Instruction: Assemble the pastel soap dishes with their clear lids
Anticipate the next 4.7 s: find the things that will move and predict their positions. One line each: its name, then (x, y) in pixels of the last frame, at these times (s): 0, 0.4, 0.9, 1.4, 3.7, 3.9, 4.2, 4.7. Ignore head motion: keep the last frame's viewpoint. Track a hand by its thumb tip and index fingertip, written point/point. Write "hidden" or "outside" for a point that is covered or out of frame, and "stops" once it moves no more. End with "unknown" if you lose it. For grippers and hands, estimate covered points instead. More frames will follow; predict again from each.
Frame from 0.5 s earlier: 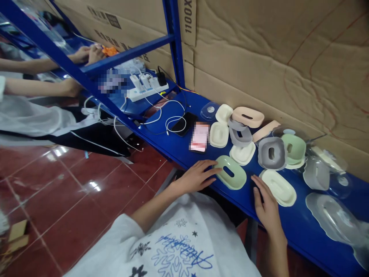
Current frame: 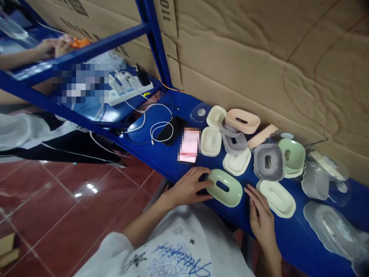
green slotted soap dish: (224, 187) (210, 183) (217, 179) (235, 182) hidden hidden (231, 181) (229, 184)
cream soap dish base: (237, 162) (238, 166) (243, 180) (227, 212) hidden hidden (230, 180) (228, 183)
left hand: (212, 198)/(214, 186) (200, 192)/(201, 181) (204, 191)/(206, 180) (224, 194)/(227, 185) unknown
right hand: (250, 203)/(244, 189) (232, 185)/(233, 171) (239, 197)/(244, 193) (253, 208)/(246, 202) unknown

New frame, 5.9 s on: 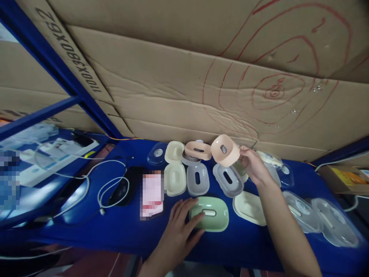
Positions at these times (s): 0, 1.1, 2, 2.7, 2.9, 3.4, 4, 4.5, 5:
green slotted soap dish: (209, 214) (210, 221) (206, 216) (209, 220) (208, 220) (310, 177) (303, 174) (304, 177) (304, 177)
clear lid with sticker: (238, 158) (236, 216) (208, 214) (210, 218) (209, 218) (311, 174) (303, 172) (305, 175) (305, 175)
peach slotted soap dish: (225, 150) (198, 179) (177, 182) stops
gray slotted soap dish: (228, 179) (228, 179) (228, 179) (228, 179) (228, 179) (228, 179) (228, 179) (223, 182) (214, 228)
left hand: (198, 225)/(205, 214) (200, 198)/(203, 175) (200, 239)/(200, 213) (198, 237)/(202, 217) (199, 239)/(201, 218) (197, 235)/(203, 217) (208, 221)/(214, 212) (205, 217)/(207, 201) (208, 257)/(217, 237)
right hand: (238, 153)/(243, 157) (250, 204)/(248, 211) (213, 234)/(202, 217) (217, 239)/(196, 242) (213, 240)/(199, 228) (298, 188)/(313, 170) (295, 173)/(300, 165) (237, 193)/(237, 186) (237, 240)/(231, 224)

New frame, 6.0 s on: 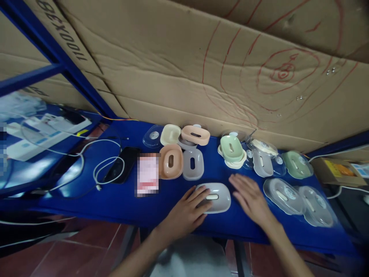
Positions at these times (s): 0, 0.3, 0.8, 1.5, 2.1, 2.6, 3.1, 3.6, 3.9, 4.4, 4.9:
gray slotted soap dish: (213, 198) (199, 195) (200, 199) (197, 205) (197, 203) (251, 186) (302, 159) (302, 158) (304, 161) stops
cream soap dish base: (212, 197) (198, 195) (198, 198) hidden hidden hidden hidden hidden hidden hidden hidden
clear lid with sticker: (233, 138) (234, 138) (219, 169) (199, 202) (198, 201) (252, 183) (303, 157) (303, 156) (305, 159) stops
gray slotted soap dish: (262, 163) (262, 163) (262, 163) (262, 163) (262, 163) (262, 163) (262, 163) (262, 163) (258, 159) (252, 168) (240, 169)
gray slotted soap dish: (193, 164) (193, 164) (193, 164) (193, 164) (193, 164) (193, 164) (193, 164) (193, 164) (193, 164) (200, 167) (199, 162)
cream soap dish base: hidden hidden hidden hidden hidden hidden hidden hidden hidden (244, 164) (223, 179)
left hand: (203, 212)/(213, 204) (188, 209)/(199, 202) (193, 217)/(194, 185) (193, 221)/(196, 185) (192, 219)/(197, 185) (192, 214)/(197, 187) (192, 208)/(199, 195) (191, 206)/(199, 195) (189, 199)/(196, 189) (201, 198)/(209, 186) (200, 194)/(208, 180)
right hand: (235, 191)/(228, 177) (241, 138)/(239, 129) (236, 173)/(223, 164) (202, 223)/(192, 210) (199, 223)/(191, 208) (253, 201)/(259, 182) (297, 160)/(311, 153) (295, 160)/(310, 152) (251, 170)/(257, 163) (252, 179)/(254, 177) (237, 187)/(243, 180)

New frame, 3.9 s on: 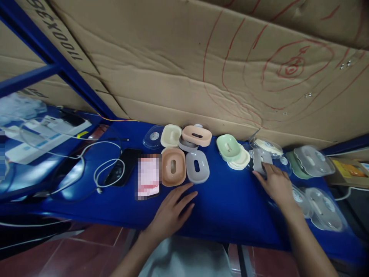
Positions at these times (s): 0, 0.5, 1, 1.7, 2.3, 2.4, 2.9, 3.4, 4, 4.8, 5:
peach slotted soap dish: (173, 167) (173, 167) (173, 167) (172, 172) (191, 189) (193, 186) (203, 174) stops
gray slotted soap dish: (262, 161) (256, 171) (244, 172) (219, 195) (218, 193) (204, 202) (212, 195) (200, 203) (195, 200) (206, 206) (206, 206)
cream soap dish base: hidden (161, 161) (161, 161) (161, 161) (161, 161) (161, 161) (175, 181) (177, 206) (189, 204) (202, 208) (201, 206)
clear lid with sticker: hidden (245, 160) (245, 160) (245, 160) (245, 160) (245, 160) (245, 160) (245, 160) (245, 160) (250, 165) (243, 181)
gray slotted soap dish: (197, 166) (203, 170) (202, 164) (210, 157) stops
cream soap dish base: hidden (251, 171) (235, 184) stops
left hand: (191, 203)/(198, 192) (203, 202)/(211, 190) (203, 197)/(210, 183) (177, 192)/(180, 188) (177, 189)/(180, 178) (183, 193)/(186, 180) (191, 200)/(199, 191) (177, 216)/(182, 203) (183, 216)/(189, 205) (195, 222)/(201, 209) (194, 219)/(200, 204)
right hand: (256, 172)/(262, 164) (256, 182)/(259, 179) (241, 191)/(247, 183) (226, 216)/(219, 205) (224, 217)/(220, 205) (215, 226)/(207, 217) (217, 218)/(211, 208) (213, 224)/(204, 216) (212, 215)/(205, 205) (259, 174)/(258, 167) (256, 197)/(255, 186)

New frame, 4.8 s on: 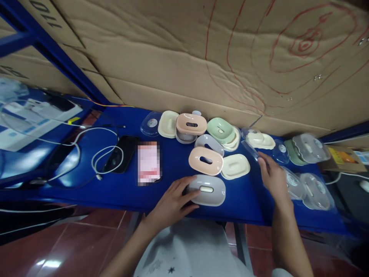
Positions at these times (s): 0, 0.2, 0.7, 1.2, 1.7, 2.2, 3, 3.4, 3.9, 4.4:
gray slotted soap dish: (206, 190) (207, 190) (205, 192) (203, 194) (205, 198) (138, 123) (137, 117) stops
clear lid with sticker: (251, 151) (246, 165) (204, 194) (202, 201) (206, 201) (137, 120) (137, 115) stops
left hand: (196, 204)/(201, 193) (195, 202)/(201, 188) (195, 206)/(200, 187) (193, 205)/(196, 188) (194, 211)/(197, 193) (140, 137)/(122, 123) (140, 125)/(124, 116) (165, 137)/(167, 124) (178, 141)/(176, 127) (171, 144)/(168, 136)
right hand: (258, 161)/(257, 153) (255, 181)/(254, 171) (215, 208)/(210, 201) (214, 208)/(207, 202) (213, 213)/(210, 197) (213, 193)/(217, 174) (211, 195)/(206, 182) (209, 196)/(203, 186) (203, 200)/(196, 192) (204, 195)/(197, 185)

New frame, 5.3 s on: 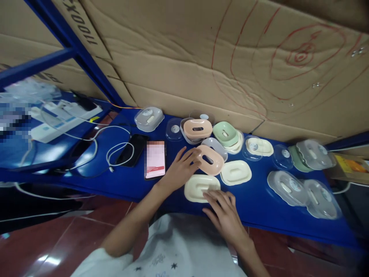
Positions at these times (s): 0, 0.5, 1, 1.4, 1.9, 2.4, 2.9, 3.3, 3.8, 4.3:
peach slotted soap dish: (208, 160) (205, 186) (205, 179) (206, 178) (205, 181) (206, 182) (206, 184) (208, 185) (210, 186) (209, 182)
cream soap dish base: (202, 189) (205, 190) (205, 180) (205, 178) hidden hidden hidden hidden hidden hidden
clear lid with sticker: (175, 129) (175, 129) (175, 129) (173, 126) (204, 177) (204, 179) (206, 182) (209, 183) (209, 184) (208, 181)
left hand: (195, 168)/(203, 165) (199, 204)/(206, 198) (185, 149)/(186, 142) (178, 134)/(174, 123) (192, 195)/(204, 182) (196, 195)/(204, 180) (198, 196)/(206, 184) (199, 197)/(206, 183) (200, 199)/(210, 182) (201, 196)/(210, 177)
right hand: (207, 210)/(203, 194) (211, 207)/(205, 196) (213, 199)/(204, 188) (212, 196)/(204, 185) (211, 196)/(212, 177) (213, 196)/(209, 185) (212, 200)/(213, 184) (216, 203)/(213, 190) (219, 203)/(214, 193) (216, 198)/(212, 185)

